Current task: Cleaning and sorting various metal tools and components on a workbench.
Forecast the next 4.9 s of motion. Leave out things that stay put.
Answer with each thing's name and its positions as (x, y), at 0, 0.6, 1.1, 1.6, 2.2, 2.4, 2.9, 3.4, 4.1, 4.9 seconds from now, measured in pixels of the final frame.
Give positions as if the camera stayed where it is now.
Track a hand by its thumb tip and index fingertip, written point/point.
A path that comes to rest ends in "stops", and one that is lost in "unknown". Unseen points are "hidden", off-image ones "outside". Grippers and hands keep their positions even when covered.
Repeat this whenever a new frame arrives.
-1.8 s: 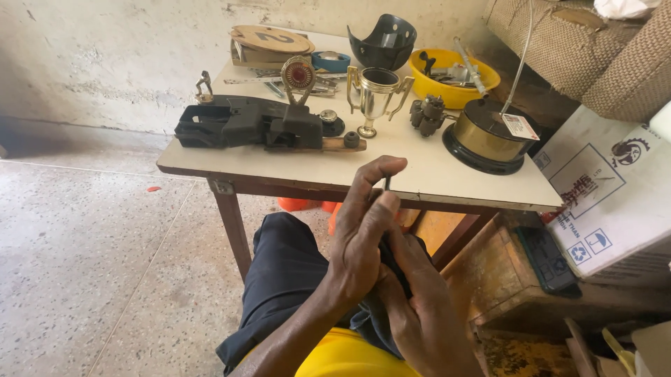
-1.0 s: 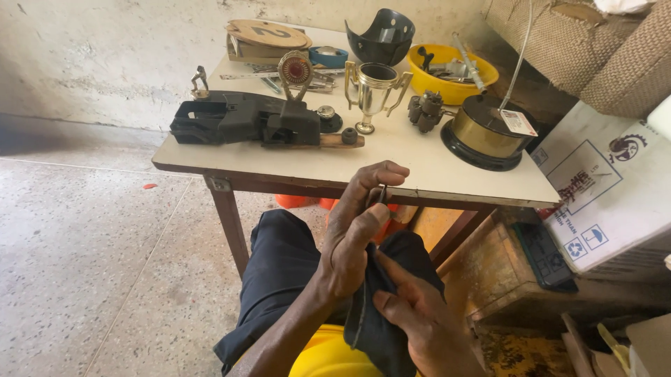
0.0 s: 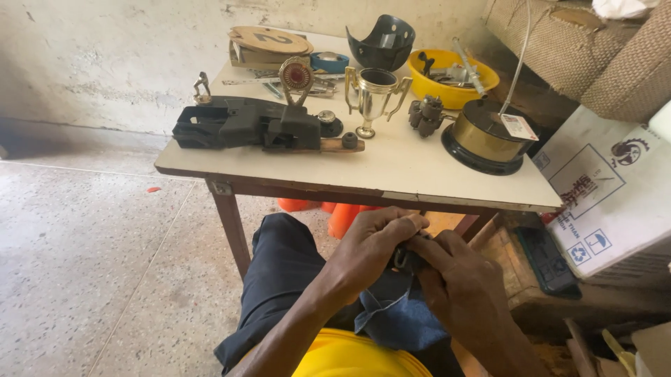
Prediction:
black round plastic disc: (398, 254) (381, 258) (400, 257) (374, 222) (381, 246) (377, 231) (367, 217) (375, 217) (371, 218) (365, 220)
blue cloth: (401, 309) (399, 310) (403, 311) (431, 308) (378, 312) (382, 322) (367, 266) (373, 280) (376, 295) (399, 301)
left hand: (417, 218)/(431, 229) (402, 209)/(423, 224) (416, 219)/(424, 245) (365, 181)/(394, 178) (391, 208)/(407, 215) (374, 188)/(401, 189) (347, 182)/(376, 174) (355, 185)/(390, 171) (348, 178)/(387, 168) (337, 177)/(375, 172)
right hand: (426, 265)/(406, 233) (409, 270)/(388, 242) (419, 269)/(395, 251) (455, 271)/(450, 240) (378, 291)/(366, 259) (382, 316)/(363, 284) (358, 290)/(356, 255) (380, 284)/(371, 242) (388, 286)/(373, 253) (416, 264)/(407, 234)

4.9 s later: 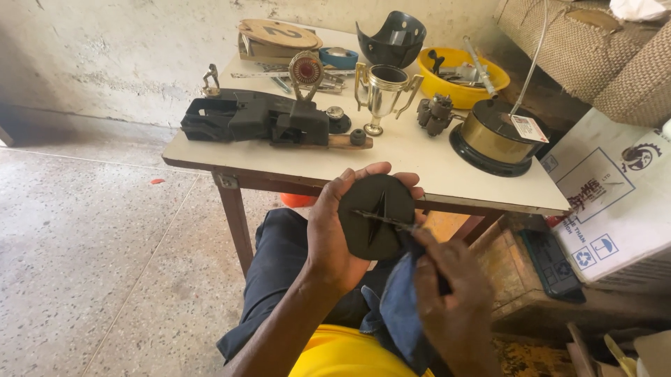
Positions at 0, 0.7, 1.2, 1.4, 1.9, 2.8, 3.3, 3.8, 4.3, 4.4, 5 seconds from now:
black round plastic disc: (376, 217) (382, 225) (389, 237) (393, 240) (405, 247) (397, 221) (393, 209) (380, 205) (394, 237) (397, 243) (414, 284)
blue cloth: (406, 298) (407, 298) (402, 293) (399, 295) (423, 304) (395, 251) (364, 226) (370, 227) (374, 231) (376, 239) (455, 265)
left hand: (349, 172)/(387, 169) (362, 179)/(402, 181) (373, 192)/(434, 216) (379, 193)/(440, 222) (409, 200)/(437, 211) (376, 197)/(422, 206) (334, 183)/(408, 188) (340, 184)/(401, 194) (345, 184)/(406, 195) (352, 186)/(421, 202) (436, 250)/(459, 253)
right hand: (424, 262)/(416, 232) (424, 246)/(416, 221) (402, 247)/(403, 224) (394, 263)/(396, 239) (439, 244)/(422, 229) (385, 251)/(401, 202) (361, 268)/(352, 223) (365, 274)/(358, 236) (383, 264)/(383, 225) (390, 250)/(385, 215) (487, 205)/(481, 181)

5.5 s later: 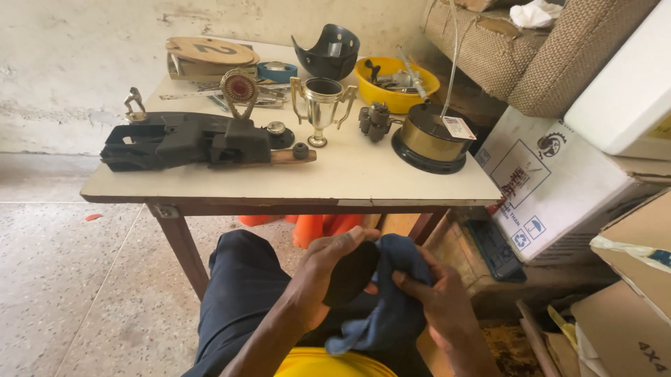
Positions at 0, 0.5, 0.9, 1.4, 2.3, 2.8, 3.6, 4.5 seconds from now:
black round plastic disc: (351, 273) (335, 264) (337, 263) (336, 227) (363, 156) (361, 149) (360, 160) (368, 157)
blue cloth: (393, 293) (477, 182) (462, 194) (466, 192) (474, 177) (474, 177) (474, 177) hidden
left hand: (358, 229)/(384, 239) (327, 215)/(360, 231) (328, 214)/(363, 229) (318, 183)/(350, 193) (353, 124)/(375, 136) (350, 123)/(371, 132) (347, 136)/(370, 145) (356, 144)/(376, 150)
right hand: (392, 274)/(393, 243) (493, 160)/(501, 155) (467, 167)/(491, 163) (493, 162)/(510, 152) (404, 163)/(397, 163) (395, 161)/(390, 168) (405, 88)/(407, 92) (339, 94)/(324, 89)

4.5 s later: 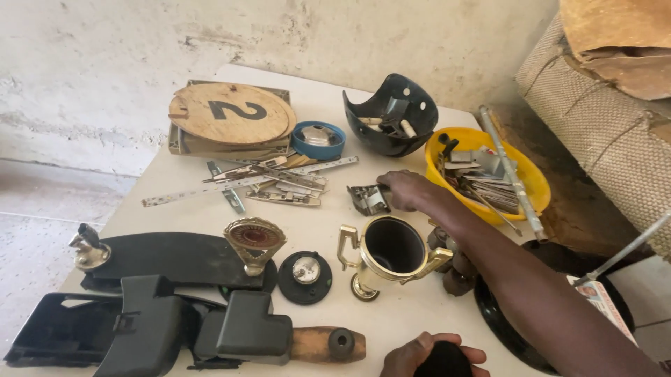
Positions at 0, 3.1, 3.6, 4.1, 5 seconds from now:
black round plastic disc: (445, 362) hidden hidden (434, 337) (409, 346)
bent brown wire: hidden (298, 82) (307, 86) (335, 72) (435, 8)
perforated silver metal strip: hidden (333, 138) (337, 136) (363, 132) (453, 103)
perforated silver metal strip: hidden (275, 113) (296, 109) (320, 102) (402, 66)
right hand: (399, 196)/(378, 179) (337, 105)/(336, 119) (335, 103)/(338, 109) (365, 94)/(370, 114) (473, 61)/(457, 59)

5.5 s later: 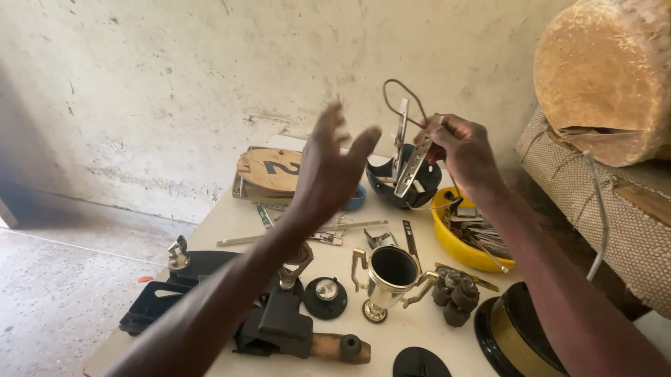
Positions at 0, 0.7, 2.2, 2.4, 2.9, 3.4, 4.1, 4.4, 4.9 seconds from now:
bent brown wire: (407, 92) (421, 98) (537, 349) (546, 351) (573, 355) (596, 360) outside outside outside
perforated silver metal strip: (416, 159) (444, 153) outside outside outside outside outside outside outside
perforated silver metal strip: (401, 136) hidden outside outside hidden hidden hidden outside outside
left hand: (381, 127)/(341, 104) (431, 101)/(439, 97) outside/(568, 352) (545, 361)/(594, 365) outside outside/(576, 367) outside outside/(564, 373) outside
right hand: (431, 127)/(422, 129) (448, 106)/(444, 124) outside outside outside outside outside outside outside/(555, 373)

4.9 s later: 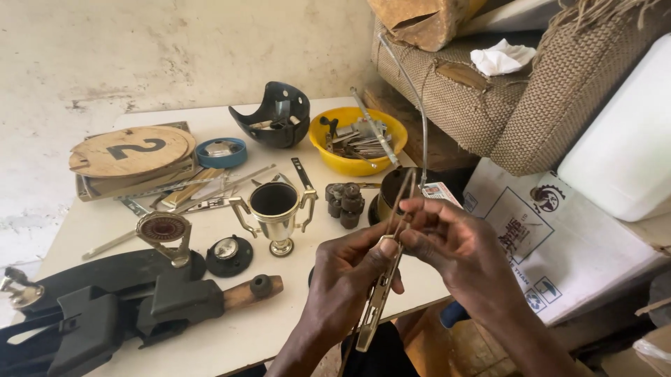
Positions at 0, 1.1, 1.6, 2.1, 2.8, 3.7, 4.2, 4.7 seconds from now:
bent brown wire: (394, 215) (412, 221) (395, 222) (400, 228) (387, 205) (482, 251) (475, 249) (468, 247)
perforated silver metal strip: (380, 293) (460, 320) (454, 298) (437, 247) (500, 223) hidden hidden (474, 328)
perforated silver metal strip: (371, 309) (392, 288) (390, 269) (394, 279) (338, 274) (392, 255) (330, 106) hidden
left hand: (396, 243)/(411, 217) (413, 221)/(428, 220) (385, 221)/(399, 199) (388, 229)/(406, 223) (336, 229)/(347, 219) (425, 224)/(429, 203) (335, 105)/(337, 93) (424, 183)/(408, 153)
right hand: (403, 243)/(396, 215) (470, 282)/(450, 278) (435, 240)/(421, 277) (424, 170)/(420, 197) (501, 155)/(497, 166) (476, 339)/(494, 324) unknown

